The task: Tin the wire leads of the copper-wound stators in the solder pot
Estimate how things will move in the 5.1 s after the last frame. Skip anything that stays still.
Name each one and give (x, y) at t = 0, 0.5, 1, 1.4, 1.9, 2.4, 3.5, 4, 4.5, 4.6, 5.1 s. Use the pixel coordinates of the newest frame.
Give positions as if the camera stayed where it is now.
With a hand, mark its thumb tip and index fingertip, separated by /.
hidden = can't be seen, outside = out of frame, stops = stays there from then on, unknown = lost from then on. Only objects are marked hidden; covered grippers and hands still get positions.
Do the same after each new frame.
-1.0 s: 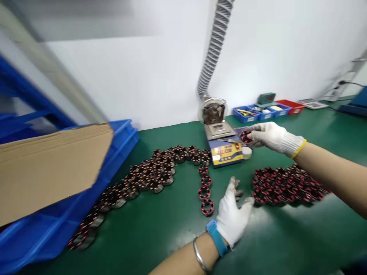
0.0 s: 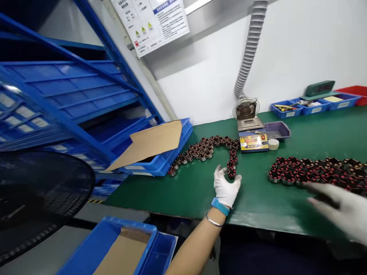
copper-wound stator with red marks: (231, 173) (236, 180) (244, 186) (243, 187) (244, 190) (249, 178) (258, 172) (260, 170) (259, 171) stops
left hand: (238, 177)/(228, 170) (243, 184)/(233, 174) (249, 191)/(244, 181) (251, 188)/(241, 184) (253, 191)/(240, 187) (252, 178)/(244, 170) (247, 162)/(245, 171) (258, 168)/(256, 172) (263, 172)/(255, 179) (259, 171)/(253, 179) (253, 171)/(251, 178)

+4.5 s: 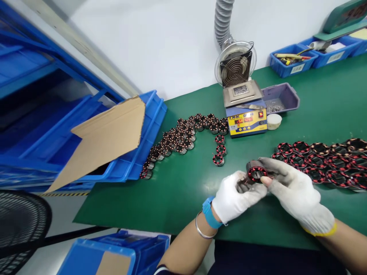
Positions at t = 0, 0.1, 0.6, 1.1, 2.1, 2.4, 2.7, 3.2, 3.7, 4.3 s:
copper-wound stator with red marks: (256, 171) (254, 171) (254, 172) (258, 169) (233, 152) (239, 118) (244, 65) (241, 74) (249, 71) (252, 76)
left hand: (265, 185)/(251, 189) (260, 188)/(249, 193) (249, 183)/(246, 190) (248, 189)/(245, 197) (217, 163)/(218, 171) (230, 172)/(231, 175) (253, 190)/(250, 175) (257, 193)/(253, 177) stops
right hand: (258, 176)/(256, 162) (257, 177)/(256, 162) (258, 179)/(258, 164) (261, 176)/(262, 160) (239, 156)/(232, 140) (240, 120)/(240, 108) (241, 75)/(245, 61) (239, 79)/(241, 69) (245, 77)/(250, 67) (249, 78)/(253, 71)

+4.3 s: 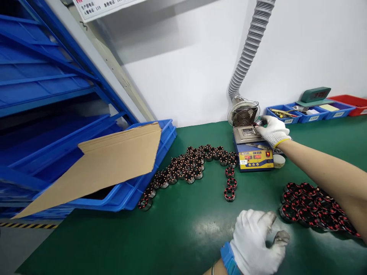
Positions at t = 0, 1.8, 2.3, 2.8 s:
copper-wound stator with red marks: (259, 124) hidden hidden (259, 133)
left hand: (278, 235)/(274, 219) (254, 211)/(230, 188) unknown

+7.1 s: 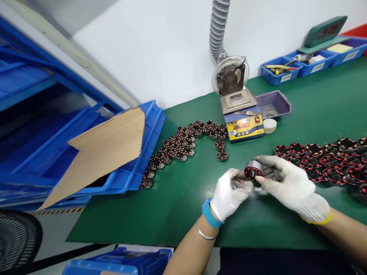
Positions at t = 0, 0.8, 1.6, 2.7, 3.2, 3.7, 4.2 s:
copper-wound stator with red marks: (253, 170) (247, 158) (232, 78) (220, 118) (217, 162) (238, 93) (239, 91)
left hand: (248, 176)/(242, 180) (230, 174)/(231, 177) (260, 189)/(254, 192) (233, 168)/(227, 155) (222, 168)/(214, 151) (234, 170)/(222, 154) (235, 171)/(223, 155)
right hand: (256, 175)/(254, 160) (252, 164)/(250, 149) (228, 86)/(243, 72) (220, 119)/(225, 109) (215, 163)/(218, 160) (238, 93)/(243, 88) (237, 96)/(242, 87)

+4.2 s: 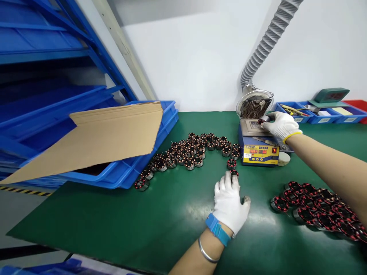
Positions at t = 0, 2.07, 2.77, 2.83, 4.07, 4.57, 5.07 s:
copper-wound stator with red marks: (264, 121) hidden (341, 245) stops
copper-wound stator with red marks: (234, 175) (246, 196) (262, 213) (262, 214) (276, 212) (277, 212) (281, 213)
left hand: (246, 197)/(235, 176) (253, 210)/(236, 176) (265, 220)/(268, 198) (266, 219)/(267, 197) (276, 221)/(268, 227) (268, 217)/(263, 227) (269, 221)/(265, 233)
right hand: (261, 124)/(266, 118) (291, 239)/(282, 218) (263, 213)/(254, 196) (263, 213)/(255, 196) (275, 216)/(271, 197) (275, 218)/(271, 199) (278, 217)/(275, 198)

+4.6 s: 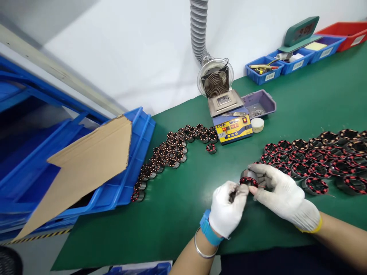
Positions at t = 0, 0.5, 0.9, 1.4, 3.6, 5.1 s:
copper-wound stator with red marks: (248, 180) (250, 179) (244, 115) (223, 81) (225, 92) (221, 90)
left hand: (237, 187)/(237, 196) (237, 190)/(238, 202) (243, 190)/(243, 191) (243, 183)/(239, 172) (224, 161)/(210, 148) (223, 160)/(214, 151)
right hand: (248, 185)/(246, 168) (250, 184)/(248, 167) (241, 118)/(243, 104) (220, 89)/(224, 80) (224, 97)/(228, 91) (218, 96)/(222, 89)

